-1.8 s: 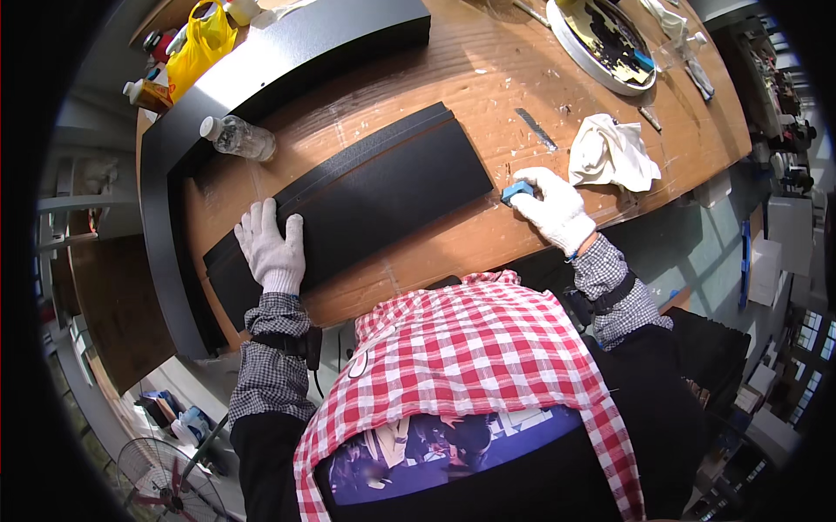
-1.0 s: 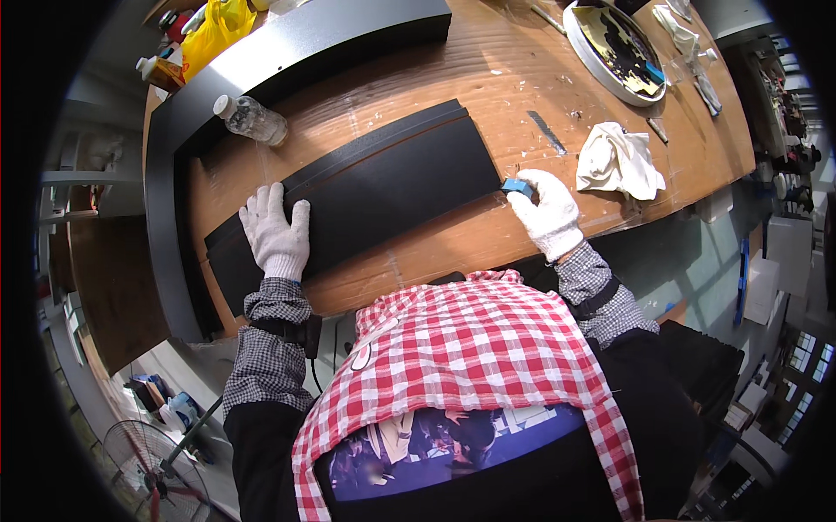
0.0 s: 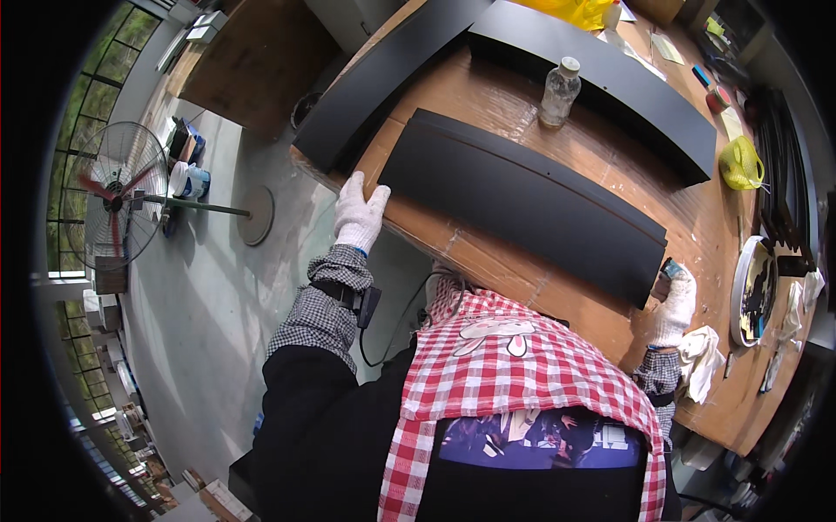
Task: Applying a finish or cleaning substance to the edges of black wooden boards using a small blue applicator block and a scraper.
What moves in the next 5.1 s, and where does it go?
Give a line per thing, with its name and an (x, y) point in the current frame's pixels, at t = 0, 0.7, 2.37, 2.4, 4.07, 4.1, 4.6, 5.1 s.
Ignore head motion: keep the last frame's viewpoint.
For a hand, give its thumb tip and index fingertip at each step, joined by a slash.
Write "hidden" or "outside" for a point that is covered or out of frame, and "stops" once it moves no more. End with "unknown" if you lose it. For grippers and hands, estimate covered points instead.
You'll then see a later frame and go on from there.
small blue applicator block: (670, 269) (456, 197) (374, 169) (376, 168) hidden hidden (702, 249) (745, 154)
black grooved board: (533, 206) (533, 206) (533, 206) (533, 206) (530, 203) (532, 204) (509, 209) (440, 68)
left hand: (381, 189)/(355, 175) (438, 188)/(449, 183) (376, 168)/(378, 163) (378, 169)/(380, 164) (408, 185)/(378, 157) (412, 186)/(382, 161) (353, 206)/(369, 199) (290, 183)/(321, 167)
right hand: (677, 271)/(673, 263) (484, 198)/(492, 174) (501, 201)/(506, 183) (501, 201)/(506, 183) (660, 263)/(662, 256) (659, 261)/(657, 260) (714, 242)/(704, 238) (755, 166)/(736, 140)

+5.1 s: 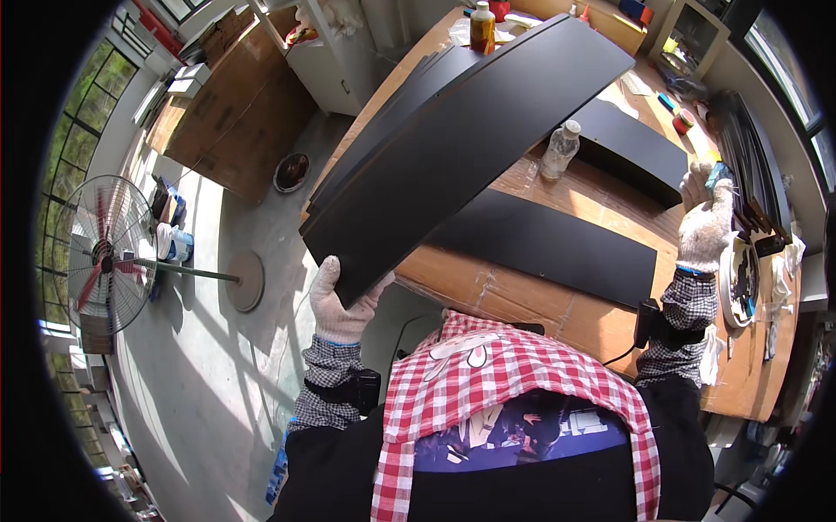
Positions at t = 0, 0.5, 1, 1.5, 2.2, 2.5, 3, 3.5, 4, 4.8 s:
small blue applicator block: (716, 175) (638, 232) (636, 249) (633, 252) (556, 247) (627, 249) (662, 264) (672, 277) (694, 283) (647, 277)
black grooved board: (457, 137) (393, 127) (395, 134) (404, 125) stops
black grooved board: (542, 243) (542, 243) (542, 243) (542, 243) (542, 243) (542, 243) (538, 246) (544, 251) (574, 269) (541, 265)
left hand: (330, 256)/(356, 239) (327, 202)/(339, 196) (369, 217)/(362, 231) (548, 290)/(554, 248) (444, 211)/(417, 181) (433, 222)/(408, 193) (417, 202)/(403, 192) (379, 190)/(377, 185) (392, 193)/(398, 197) (406, 207)/(404, 223)
right hand: (724, 183)/(707, 164) (640, 229)/(635, 229) (638, 250)/(631, 253) (634, 255)/(626, 254) (563, 253)/(555, 248) (629, 255)/(621, 249) (661, 269)/(657, 271) (678, 282)/(664, 280) (698, 292)/(684, 286) (633, 283)/(632, 273)

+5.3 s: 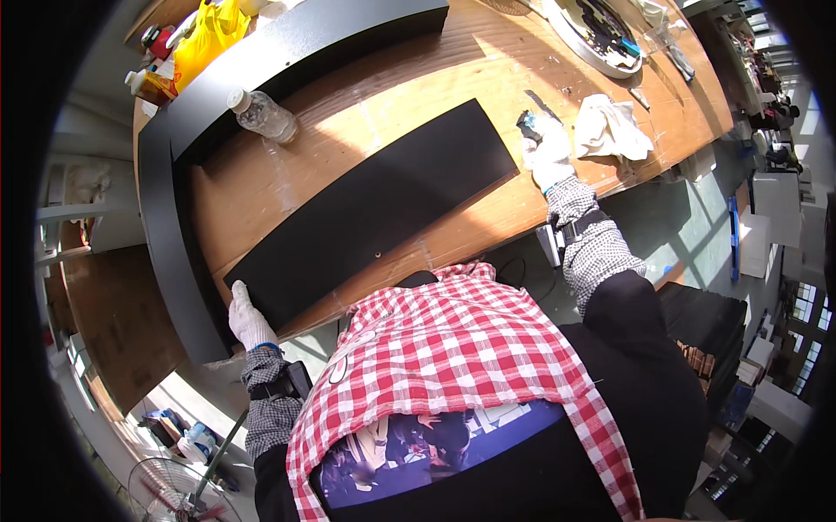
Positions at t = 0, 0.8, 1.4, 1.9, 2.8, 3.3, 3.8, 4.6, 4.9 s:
small blue applicator block: (528, 125) (494, 62) stops
black grooved board: (370, 215) (370, 216) (371, 214) (371, 214) (371, 214) (371, 214) (367, 220) (355, 213) (343, 218)
thin metal scraper blade: (541, 104) (533, 100) (524, 165) (523, 171) (523, 173) (526, 170) (529, 157) (535, 134) (535, 134)
left hand: (234, 280)/(249, 287) (235, 283)/(252, 291) (234, 281)/(251, 288) (234, 280)/(251, 287) (234, 281)/(252, 288) (235, 281)/(251, 287) (213, 314)/(227, 302) (232, 277)/(266, 255) (228, 273)/(274, 254)
right hand: (535, 117)/(529, 128) (538, 108)/(549, 111) (531, 173)/(532, 162) (529, 184)/(527, 170) (530, 185)/(529, 173) (533, 184)/(532, 170) (512, 109)/(507, 117) (447, 164)/(458, 114) (312, 246)/(292, 193)

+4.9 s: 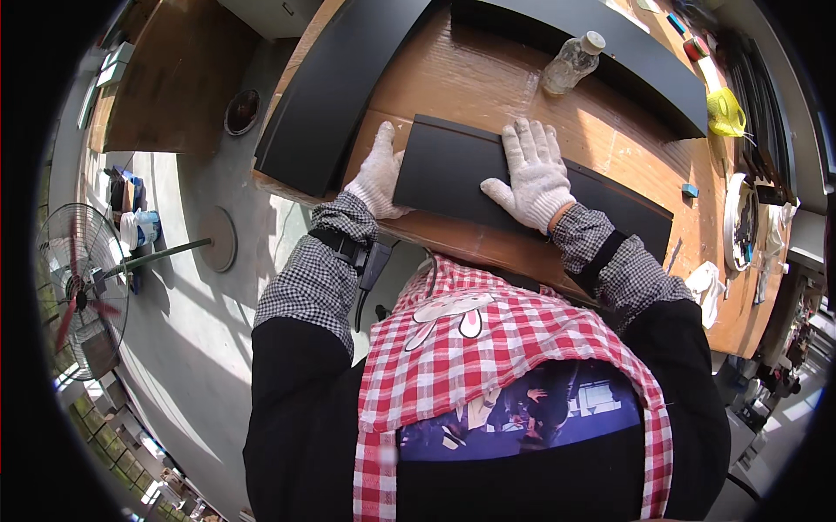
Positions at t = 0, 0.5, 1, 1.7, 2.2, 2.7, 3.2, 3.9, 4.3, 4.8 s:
small blue applicator block: (690, 191) (690, 191) (690, 191) (690, 191) (690, 191) (690, 191) (690, 190) (662, 284) (662, 290) (674, 239)
black grooved board: (542, 189) (545, 199) (537, 206) (542, 204) (531, 202) (542, 202) (540, 204) (538, 208) (540, 208) (552, 206)
left hand: (385, 122)/(436, 150) (402, 137)/(433, 151) (416, 152)/(425, 155) (406, 147)/(407, 153) (405, 146)/(406, 149) (408, 143)/(409, 148) (402, 145)/(403, 151) (398, 146)/(399, 150) (402, 145)/(403, 149) (393, 133)/(425, 146)
right hand: (490, 180)/(514, 128) (431, 249)/(424, 191) (625, 223)/(657, 217) (618, 220)/(652, 210) (637, 255)/(666, 239) (683, 242)/(694, 235) (688, 192)/(690, 183) (661, 285)/(662, 282) (663, 290)/(663, 287) (675, 237)/(672, 229)

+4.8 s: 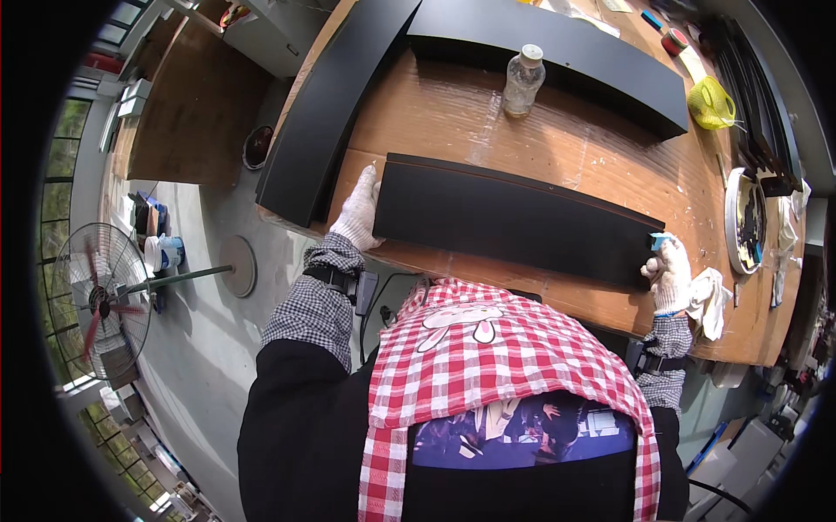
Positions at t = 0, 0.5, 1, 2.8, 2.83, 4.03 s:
small blue applicator block: (660, 241) (421, 131) (375, 149) (590, 108) (629, 121) (707, 185)
black grooved board: (522, 222) (494, 209) (461, 210) (510, 224) (512, 222) (358, 71)
left hand: (368, 167)/(401, 177) (369, 171)/(411, 179) (403, 187)/(410, 185) (390, 191)/(405, 184) (388, 192)/(402, 184) (237, 229)/(251, 207)
right hand: (663, 240)/(660, 232) (433, 130)/(427, 111) (386, 144)/(380, 142) (582, 107)/(580, 97) (628, 123)/(626, 115) (714, 189)/(709, 183)

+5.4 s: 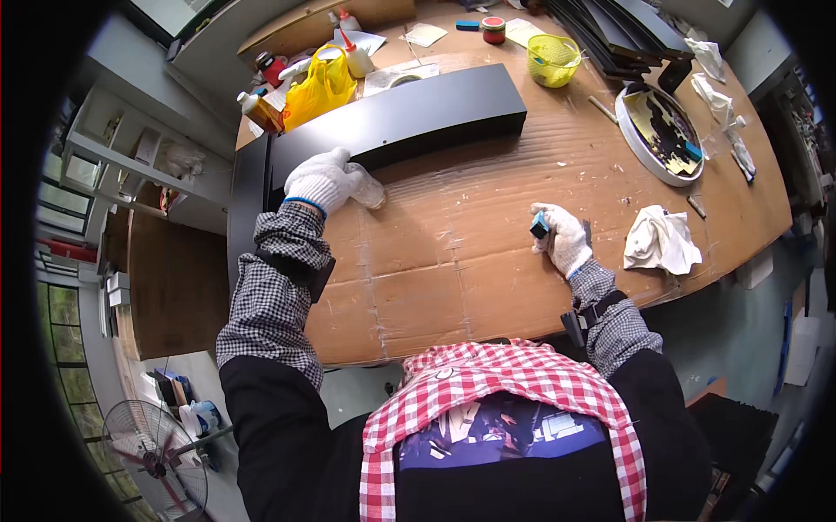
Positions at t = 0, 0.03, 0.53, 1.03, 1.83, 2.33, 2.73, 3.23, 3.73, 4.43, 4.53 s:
small blue applicator block: (539, 226) (540, 227) (528, 238) (533, 237) (518, 154) (552, 216) (592, 297) (623, 233) (604, 212) stops
clear plastic bottle: (362, 187) (364, 186) (557, 121) (597, 117) stops
stack of black boards: (398, 124) (398, 124) (398, 124) (398, 124) (401, 125) (426, 172) (447, 256) (451, 265) (454, 273) (456, 288) (456, 288)
small pale stick: (602, 108) (602, 108) (602, 108) (602, 108) (602, 108) hidden hidden hidden (625, 96) (597, 49) (576, 47)
left hand: (359, 177)/(341, 156) (362, 174)/(344, 158) (572, 102)/(546, 96) (604, 109)/(577, 81) (306, 196)/(294, 188) (306, 242)/(299, 235) (327, 325)/(318, 313) (296, 335)/(271, 321) (433, 232)/(417, 206) (465, 220)/(443, 225) (460, 212)/(444, 222)
right hand: (548, 212)/(534, 209) (548, 214)/(534, 210) (531, 227)/(518, 223) (535, 226)/(524, 212) (520, 141)/(520, 131) (555, 205)/(555, 189) (594, 284)/(583, 264) (618, 224)/(611, 217) (612, 130)/(614, 115) (613, 57)/(612, 49) (592, 49)/(591, 43)

